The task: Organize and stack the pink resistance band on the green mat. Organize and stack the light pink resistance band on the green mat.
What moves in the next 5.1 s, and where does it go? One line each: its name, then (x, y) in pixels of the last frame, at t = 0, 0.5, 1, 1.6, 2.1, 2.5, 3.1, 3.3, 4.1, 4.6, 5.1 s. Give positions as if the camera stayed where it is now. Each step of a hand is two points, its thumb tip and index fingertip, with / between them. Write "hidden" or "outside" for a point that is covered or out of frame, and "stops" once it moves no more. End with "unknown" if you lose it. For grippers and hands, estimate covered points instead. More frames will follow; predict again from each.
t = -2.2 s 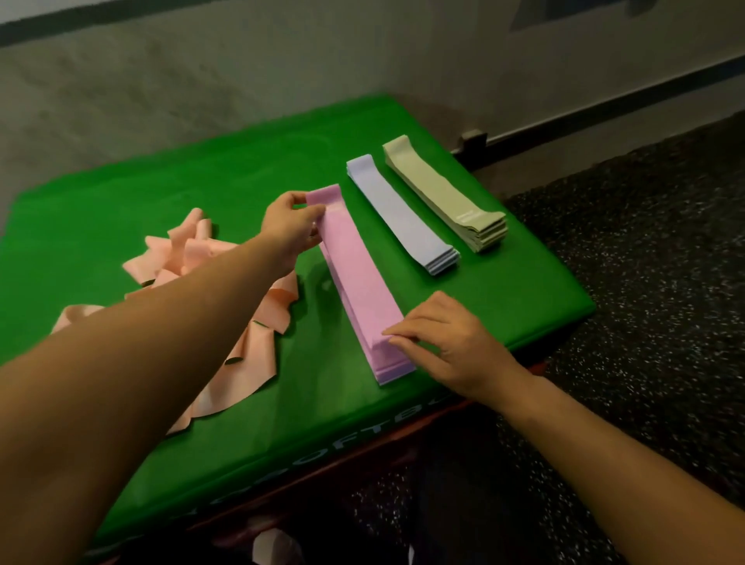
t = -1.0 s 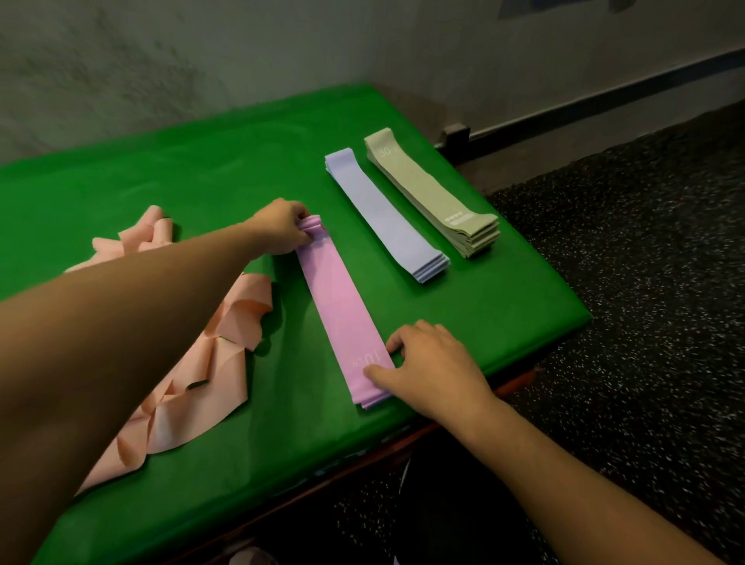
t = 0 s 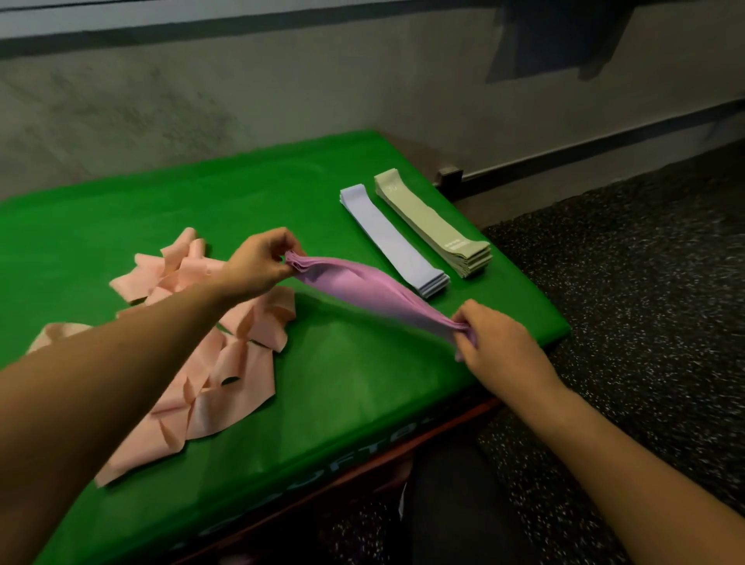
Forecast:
stack of pink resistance bands: (372, 292) (382, 316) (363, 264) (342, 247) (344, 247) (345, 238) (323, 257) stops
light pink resistance band: (263, 317) (263, 317) (263, 317) (263, 317) (263, 317) (263, 317) (263, 317) (266, 311) (291, 298) (333, 305) (358, 375)
left hand: (297, 272)/(300, 258) (303, 286)/(313, 280) (301, 229)/(308, 200) (314, 203)/(318, 185) (306, 206)/(316, 189) (302, 196)/(301, 186) (274, 317)/(261, 286) (267, 345)/(250, 303) (234, 342)/(240, 338) (223, 331)/(227, 319) (321, 396)/(316, 340)
right hand: (452, 333)/(456, 334) (456, 349)/(449, 340) (418, 313)/(420, 302) (365, 280)/(360, 275) (364, 292)/(361, 277) (365, 295)/(364, 268) (291, 323)/(288, 295) (272, 315)/(272, 275) (327, 277)/(328, 277) (371, 243)/(347, 239) (375, 293)/(335, 286)

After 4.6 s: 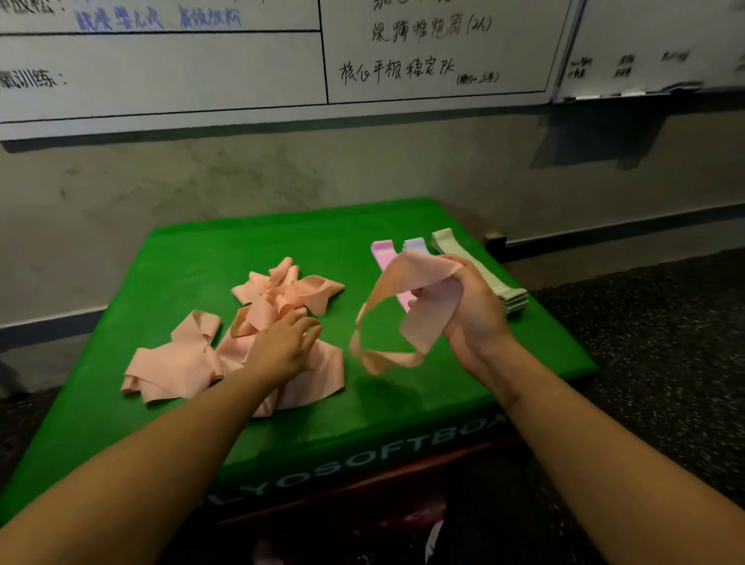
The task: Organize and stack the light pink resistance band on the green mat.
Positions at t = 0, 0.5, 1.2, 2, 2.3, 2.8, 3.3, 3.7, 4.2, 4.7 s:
light pink resistance band: (410, 305) (431, 344) (380, 403) (365, 500) (344, 448) (305, 472) (356, 478) (332, 480) (343, 431) (311, 423)
left hand: (318, 327)/(318, 321) (413, 338)/(406, 315) (306, 389)/(316, 390) (317, 406)/(329, 396) (247, 395)/(297, 379) (301, 402)/(338, 382) (303, 401)/(316, 393) (318, 405)/(332, 389) (324, 383)/(340, 377) (253, 348)/(265, 331)
right hand: (442, 265)/(426, 261) (447, 287)/(426, 279) (441, 334)/(426, 326) (376, 465)/(360, 405) (407, 406)/(392, 407) (347, 390)/(340, 373) (344, 394)/(342, 364) (339, 408)/(336, 397) (358, 440)/(366, 398) (390, 498)/(387, 474)

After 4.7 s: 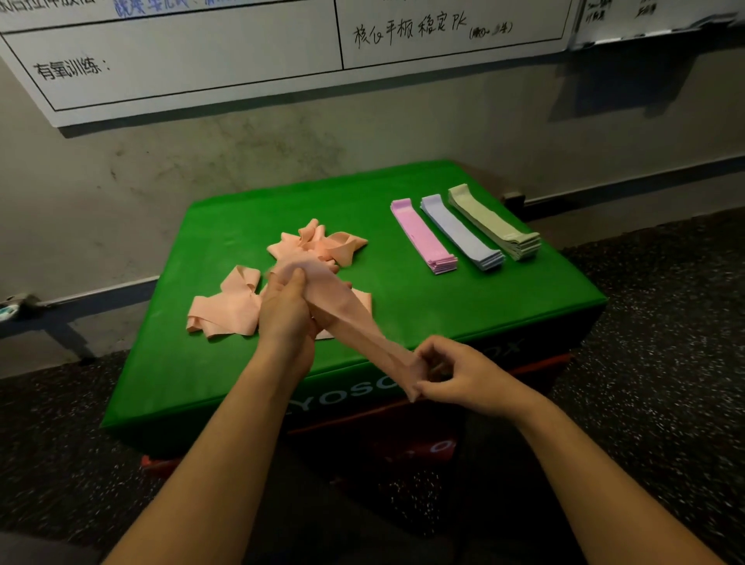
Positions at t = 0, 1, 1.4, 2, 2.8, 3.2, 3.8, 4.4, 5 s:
light pink resistance band: (349, 323) (373, 288) (389, 277) (393, 295) (393, 271) stops
light pink resistance band: hidden (346, 315) (346, 315) (346, 315) (346, 315) (354, 297) (372, 292) (401, 312) (368, 354)
left hand: (299, 271)/(306, 260) (343, 247)/(324, 234) (374, 239)/(373, 229) (376, 244)/(366, 231) (332, 313)/(335, 308) (322, 304)/(326, 312) (333, 310)/(333, 302) (361, 294)/(364, 280) (336, 325)/(349, 322)
right hand: (415, 388)/(412, 369) (429, 326)/(428, 315) (428, 325)/(416, 303) (417, 315)/(414, 315) (356, 312)/(354, 290) (375, 289)/(386, 286) (382, 258)/(377, 268) (395, 260)/(385, 260) (376, 335)/(369, 338)

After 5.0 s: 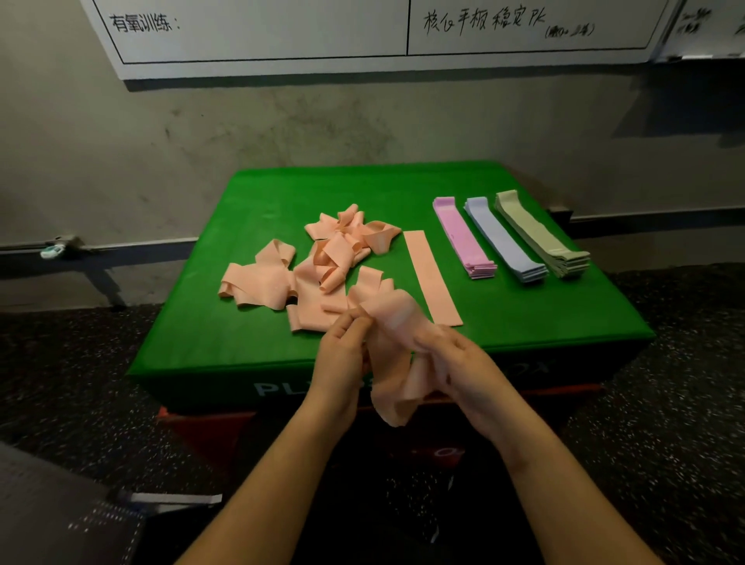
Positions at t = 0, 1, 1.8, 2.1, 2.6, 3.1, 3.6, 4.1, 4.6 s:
light pink resistance band: (399, 350) (423, 375) (422, 342) (416, 298) (422, 279) (429, 284) (425, 289) (421, 293) (424, 261)
left hand: (371, 314)/(386, 314) (404, 329)/(420, 329) (416, 304)/(426, 287) (400, 258)/(410, 248) (406, 229)/(410, 221) (421, 239)/(427, 235) (412, 241)/(408, 227) (405, 240)/(410, 227) (400, 247)/(407, 246)
right hand: (411, 331)/(403, 333) (430, 331)/(428, 325) (428, 312)/(442, 295) (434, 333)/(441, 314) (455, 316)/(454, 308) (455, 316)/(452, 311) (452, 326)/(453, 324) (450, 326)/(446, 321) (456, 300)/(449, 293)

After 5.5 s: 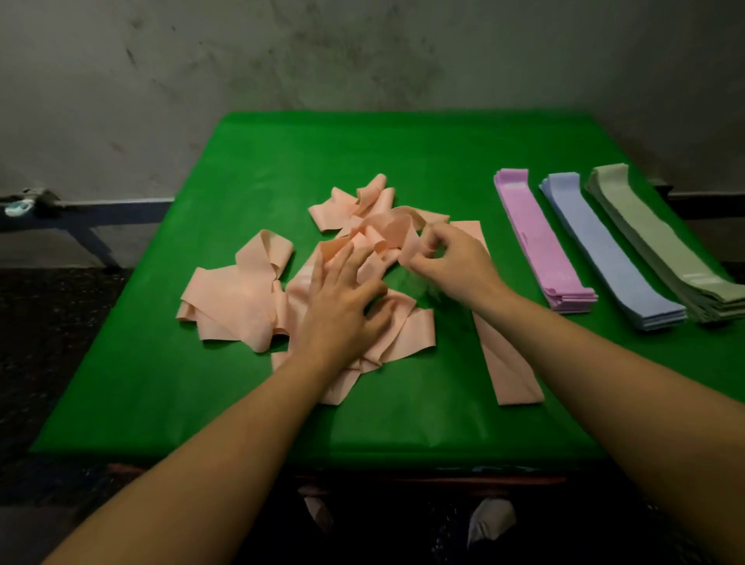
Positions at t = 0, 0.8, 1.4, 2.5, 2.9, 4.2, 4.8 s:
light pink resistance band: (410, 233) (453, 341) (486, 478) outside outside outside outside
left hand: (396, 302)/(391, 286) (388, 298)/(388, 278) (449, 393)/(454, 371) outside/(511, 537) outside outside outside
right hand: (412, 259)/(430, 259) (438, 314)/(437, 325) (487, 402)/(494, 432) outside outside outside outside

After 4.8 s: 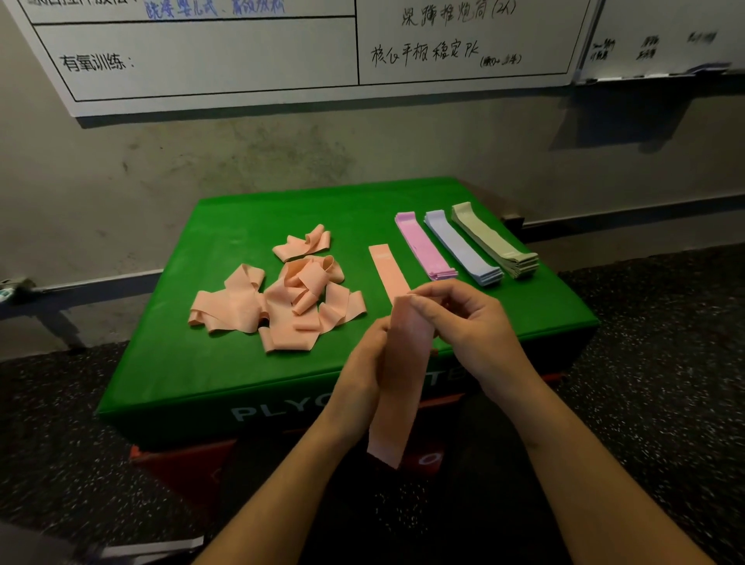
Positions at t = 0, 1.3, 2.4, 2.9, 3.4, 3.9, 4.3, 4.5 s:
light pink resistance band: (402, 375) (401, 286) (403, 262) (400, 282) (402, 283) (397, 272) stops
left hand: (395, 325)/(421, 317) (354, 251)/(361, 242) (376, 240)/(371, 229) (371, 251)/(369, 244) (374, 246)/(375, 241) (377, 236)/(378, 236) (348, 284)/(351, 276) (333, 314)/(329, 299)
right hand: (414, 303)/(409, 298) (433, 316)/(436, 304) (432, 315)/(420, 310) (423, 328)/(418, 326) (418, 330)/(416, 326) (419, 322)/(415, 314) (395, 309)/(387, 294) (362, 305)/(355, 284)

